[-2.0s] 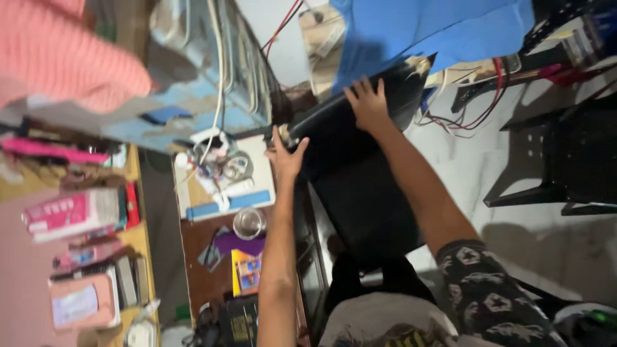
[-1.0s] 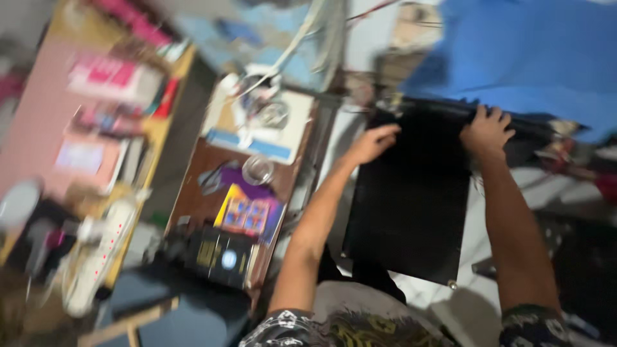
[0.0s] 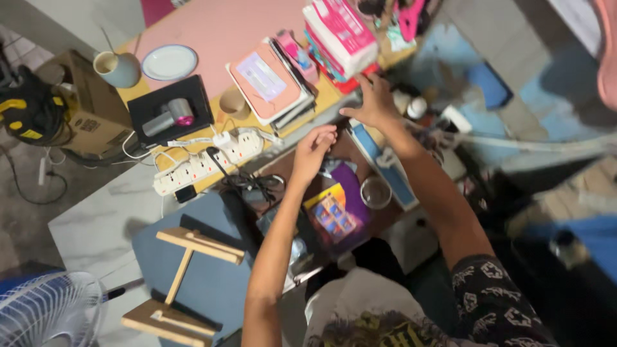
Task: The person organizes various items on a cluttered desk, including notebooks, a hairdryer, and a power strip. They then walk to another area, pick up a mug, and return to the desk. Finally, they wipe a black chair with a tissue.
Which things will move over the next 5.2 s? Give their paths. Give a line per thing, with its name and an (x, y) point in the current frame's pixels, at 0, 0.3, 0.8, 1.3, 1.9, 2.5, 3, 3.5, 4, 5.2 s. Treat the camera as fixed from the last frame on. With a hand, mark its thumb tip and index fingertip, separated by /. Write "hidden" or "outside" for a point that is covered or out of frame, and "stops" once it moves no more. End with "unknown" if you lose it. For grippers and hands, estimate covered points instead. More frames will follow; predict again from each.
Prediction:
pink and white tissue pack: (340, 34) (340, 34) (329, 12) (256, 61) (261, 67) stops
teal wet wipes pack: (328, 64) (328, 64) (328, 64) (328, 64) (333, 41) (335, 47) (338, 45) (334, 47) (336, 45) (348, 40)
left hand: (331, 136)/(335, 129) (340, 105)/(343, 101) (339, 91)/(337, 85) (258, 87)/(259, 87) (352, 79)/(345, 60) (358, 87)/(341, 61) (358, 89)/(341, 62) (360, 93)/(342, 62) (362, 93)/(344, 61) (319, 16)/(312, 2)
right hand: (344, 108)/(357, 73) (329, 65)/(344, 12) (335, 39)/outside (270, 85)/(268, 54) (331, 53)/(342, 32) (341, 37)/(334, 31) (341, 41)/(339, 40) (337, 44)/(335, 44) (342, 45)/(341, 44) (339, 3)/outside

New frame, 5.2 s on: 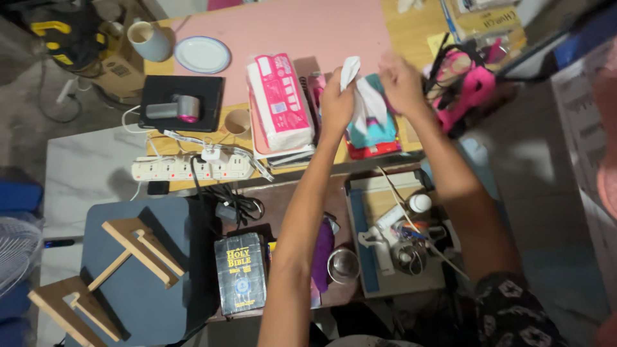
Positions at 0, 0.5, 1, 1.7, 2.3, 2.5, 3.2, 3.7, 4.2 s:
pink and white tissue pack: (280, 101) (280, 101) (285, 98) (363, 57) (378, 97) (378, 97) (378, 97) (378, 97) hidden
teal wet wipes pack: (372, 118) (365, 111) (360, 120) (360, 120) (360, 120) (360, 120) (360, 120) (360, 120) hidden
white wet wipe: (361, 94) (327, 103) (263, 103) (356, 113) (345, 160) (348, 204) outside outside outside
left hand: (351, 83)/(351, 67) (323, 100)/(326, 83) (260, 104)/(261, 92) (352, 105)/(351, 98) (351, 145)/(350, 148) (352, 190)/(348, 184) outside outside outside
right hand: (381, 77)/(385, 64) (372, 108)/(373, 92) (314, 92)/(320, 79) (362, 99)/(385, 67) (359, 149)/(375, 124) (361, 215)/(369, 200) outside outside outside

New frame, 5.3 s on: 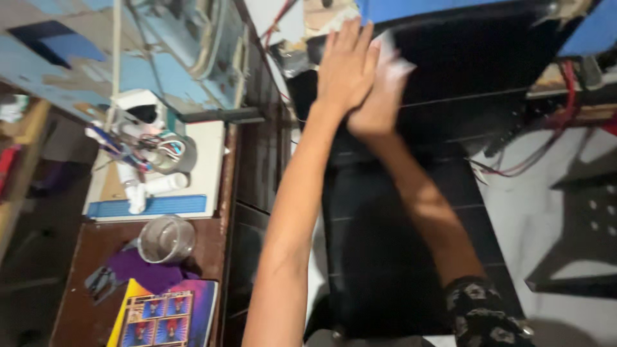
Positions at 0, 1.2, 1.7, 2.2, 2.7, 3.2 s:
white wet wipe: (393, 60) (313, 123) (395, 33) (477, 115) (370, 146) (395, 137)
left hand: (378, 46)/(370, 21) (311, 180)/(310, 163) (330, 157)/(334, 138) (342, 174)/(343, 163) (326, 177)/(328, 166) (347, 180)/(351, 171)
right hand: (360, 90)/(375, 64) (330, 152)/(316, 127) (376, 80)/(394, 44) (442, 120)/(476, 106) (367, 169)/(365, 152) (353, 163)/(391, 132)

